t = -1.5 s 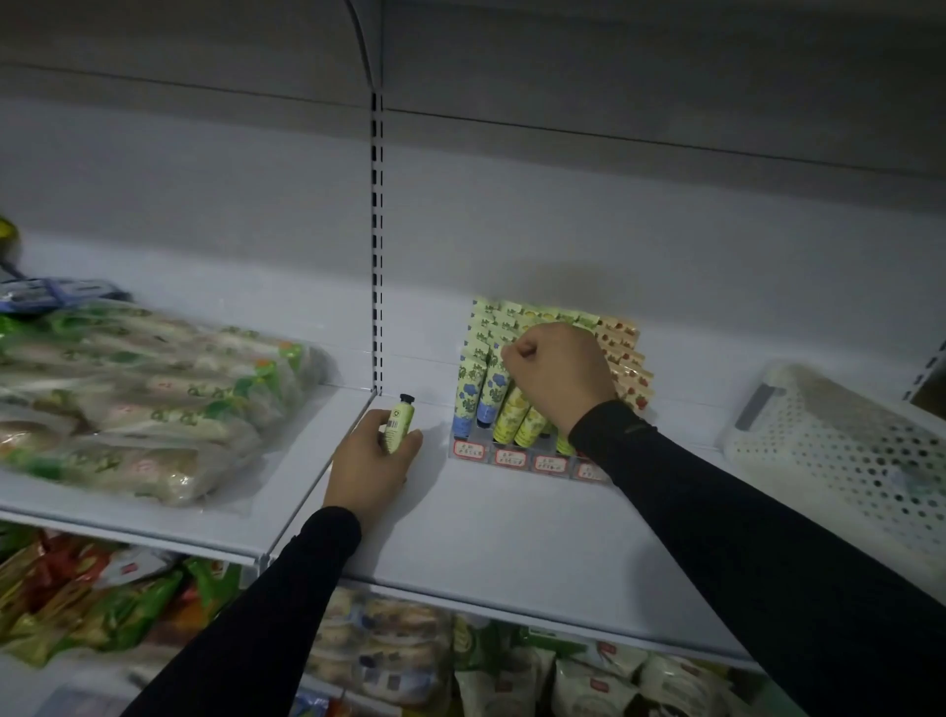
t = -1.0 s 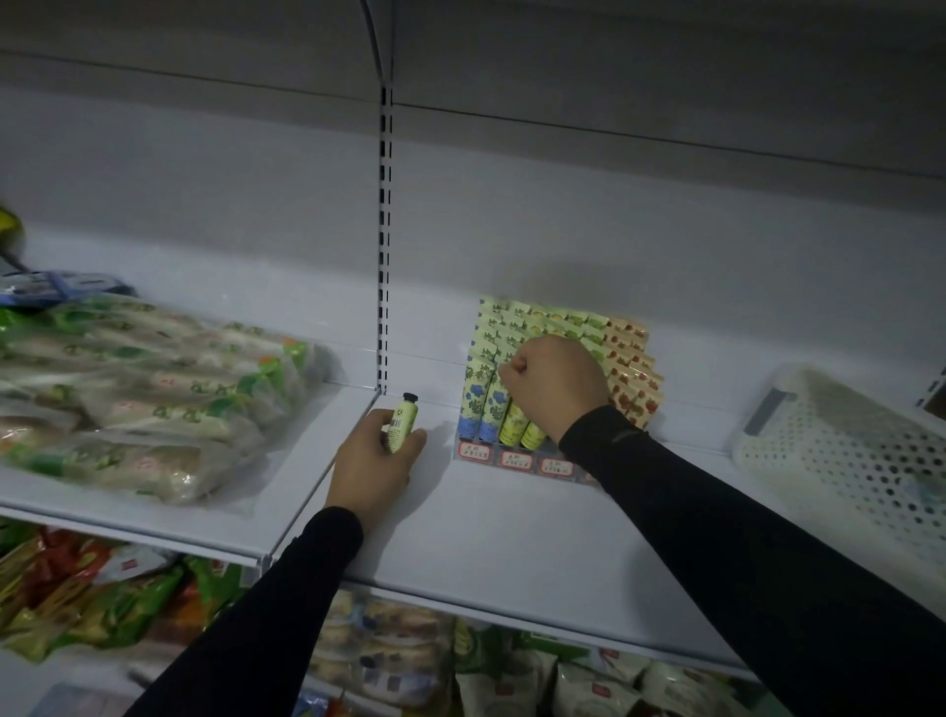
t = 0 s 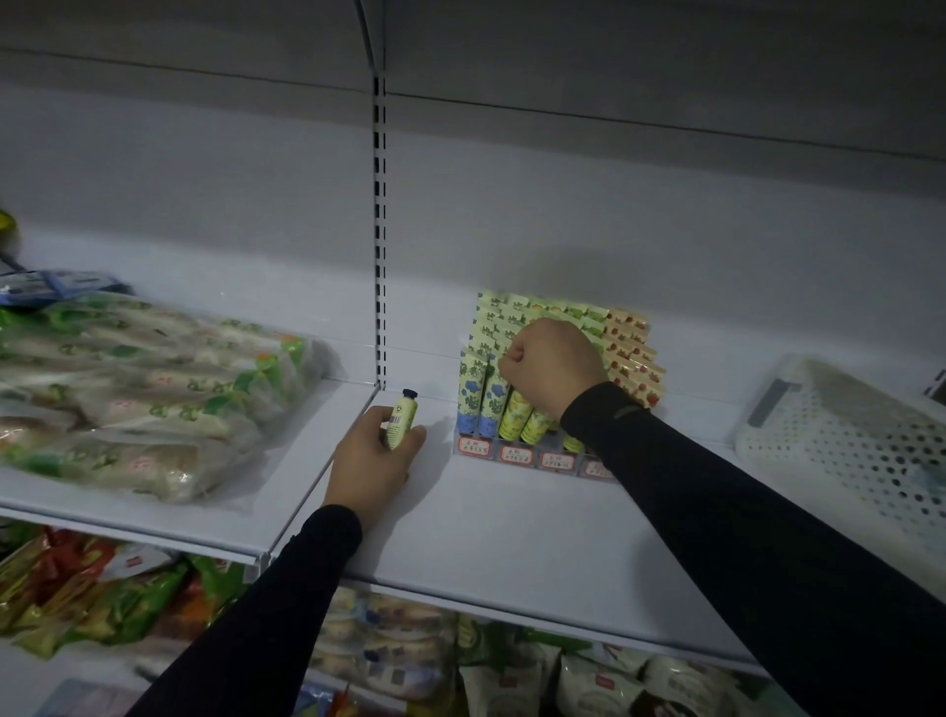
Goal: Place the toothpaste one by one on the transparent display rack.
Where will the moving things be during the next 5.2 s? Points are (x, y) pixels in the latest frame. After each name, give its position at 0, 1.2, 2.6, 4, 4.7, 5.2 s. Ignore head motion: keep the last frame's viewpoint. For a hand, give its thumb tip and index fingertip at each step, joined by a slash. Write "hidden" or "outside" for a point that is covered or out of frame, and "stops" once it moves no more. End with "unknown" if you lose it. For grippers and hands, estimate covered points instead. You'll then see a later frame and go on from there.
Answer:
pale green tube with blue end: (494, 401) (518, 400) stops
green patterned tube with black cap: (402, 420) (407, 417) (568, 414) (600, 404) (573, 414) (573, 413)
left hand: (419, 425)/(409, 430) (424, 420)/(415, 423) (556, 453)/(533, 430) (523, 383)/(564, 355) (514, 393)/(538, 372) (518, 397)/(536, 377)
right hand: (521, 353)/(535, 368) (534, 333)/(560, 377) (587, 375)/(575, 368) (616, 353)/(607, 369) (580, 367)/(588, 393) (580, 369)/(601, 392)

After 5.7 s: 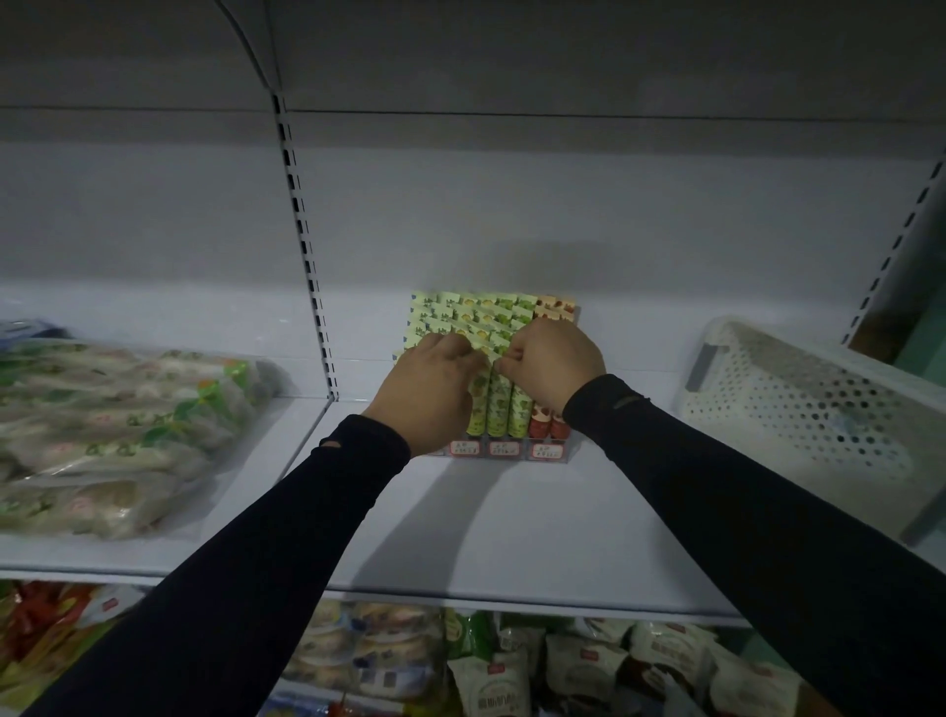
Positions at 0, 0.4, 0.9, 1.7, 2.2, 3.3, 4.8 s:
left hand: (448, 390)/(472, 366) (446, 391)/(474, 366) (446, 389)/(476, 360) (415, 357)/(411, 331) (415, 367)/(420, 354) (404, 370)/(416, 338) (459, 391)/(492, 354)
right hand: (501, 355)/(522, 378) (512, 353)/(527, 374) (507, 353)/(530, 376) (488, 351)/(489, 359) (462, 353)/(484, 381) (483, 332)/(484, 344) (538, 355)/(539, 359)

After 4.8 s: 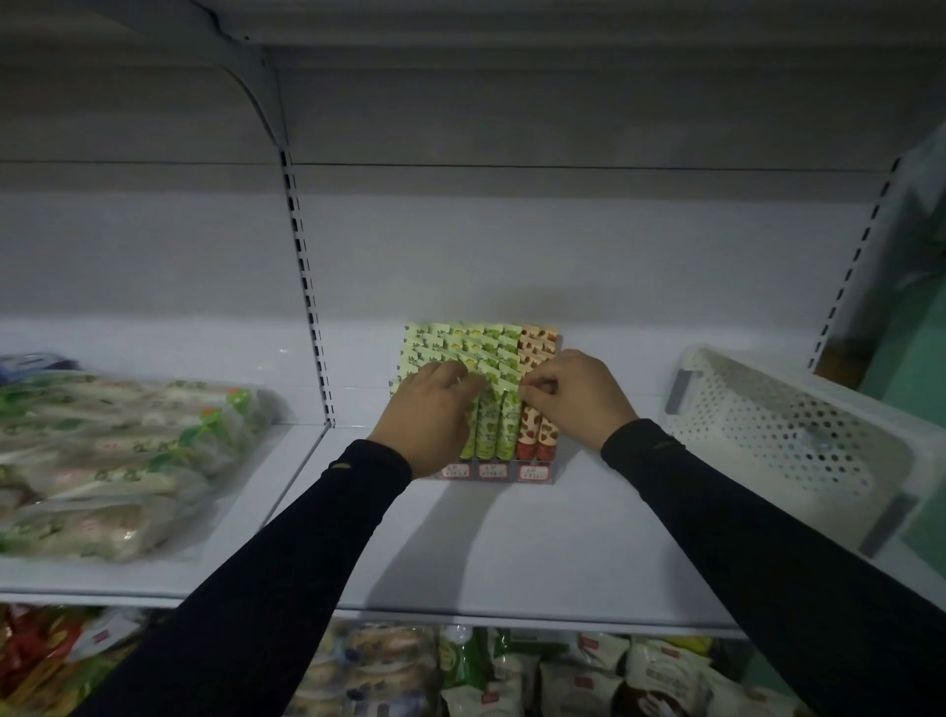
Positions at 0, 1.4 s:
left hand: (448, 415)/(479, 381) (477, 427)/(505, 377)

